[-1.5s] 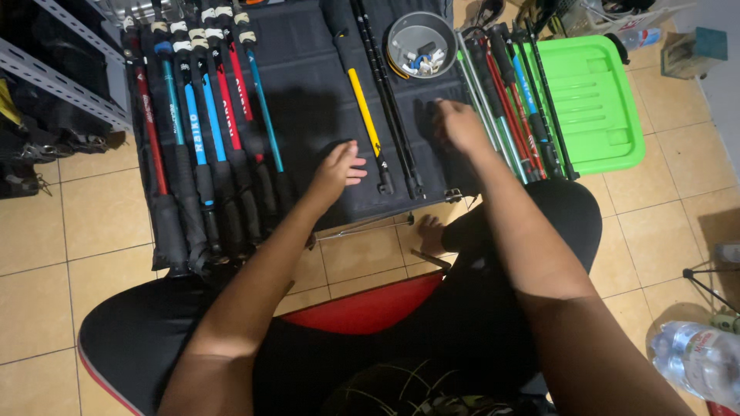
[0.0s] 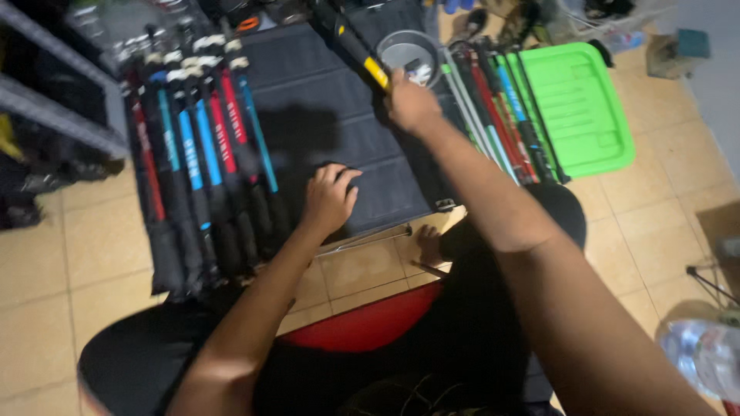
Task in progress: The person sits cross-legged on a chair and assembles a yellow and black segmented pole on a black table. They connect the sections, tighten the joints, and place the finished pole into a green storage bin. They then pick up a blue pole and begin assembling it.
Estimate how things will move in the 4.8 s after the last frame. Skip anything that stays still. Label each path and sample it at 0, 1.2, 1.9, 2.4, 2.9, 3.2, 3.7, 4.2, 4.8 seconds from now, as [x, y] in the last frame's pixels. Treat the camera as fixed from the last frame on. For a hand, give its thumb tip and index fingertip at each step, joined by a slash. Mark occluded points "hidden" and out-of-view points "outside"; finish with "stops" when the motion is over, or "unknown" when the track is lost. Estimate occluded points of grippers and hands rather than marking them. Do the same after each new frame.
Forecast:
yellow and black pole sections: [382, 76] [558, 91] [552, 100] [553, 112] [555, 109] [555, 109] [556, 108] [553, 108] [545, 112]
left hand: [355, 190]/[359, 175] [370, 207]/[362, 172] stops
right hand: [388, 102]/[398, 85] [553, 100]/[566, 95] [534, 100]/[537, 104] [522, 118]/[534, 103] [525, 107]/[528, 104] [521, 111]/[524, 113] [518, 108]/[536, 103] [531, 109]/[530, 114] [545, 127]/[557, 115]

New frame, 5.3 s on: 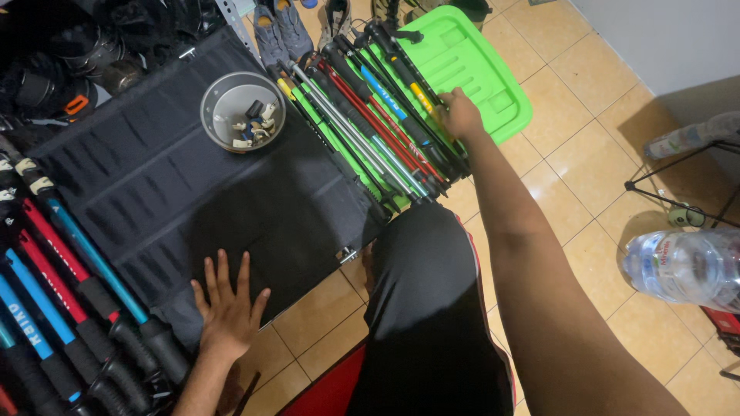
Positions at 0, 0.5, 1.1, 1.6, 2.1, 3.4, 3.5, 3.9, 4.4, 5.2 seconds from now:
teal blue trekking pole: [104, 269] [104, 269] [104, 269] [104, 269] [104, 269] [138, 308] [135, 306] [133, 312] [87, 357] [91, 356]
left hand: [266, 293]/[244, 256] [266, 290]/[244, 255] [266, 290]/[244, 255] [267, 292]/[244, 254] [281, 256]/[273, 219] [139, 338]/[132, 310] [121, 347]/[106, 317] [107, 330]/[103, 315] [172, 294]/[169, 277] [176, 300]/[172, 279]
right hand: [440, 108]/[437, 98] [442, 97]/[444, 89] [457, 106]/[445, 91] [445, 111]/[444, 99] [377, 107]/[382, 94] [257, 200]/[220, 181] [268, 200]/[261, 189] [257, 235]/[253, 219] [251, 242]/[241, 217] [270, 238]/[258, 223]

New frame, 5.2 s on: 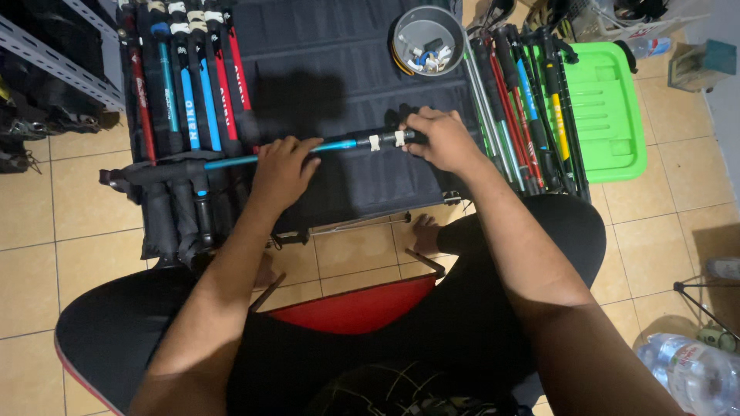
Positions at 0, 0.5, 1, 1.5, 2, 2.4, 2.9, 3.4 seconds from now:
left hand: [315, 159]/[318, 142] [309, 154]/[314, 142] [305, 148]/[311, 136] [307, 146]/[311, 135] [324, 148]/[328, 123] [374, 152]/[381, 123] [385, 137]/[396, 117] [384, 135]/[397, 116]
right hand: [408, 150]/[406, 132] [406, 125]/[425, 100] [395, 128]/[398, 120] [393, 131]/[394, 125] [392, 129]/[394, 132] stops

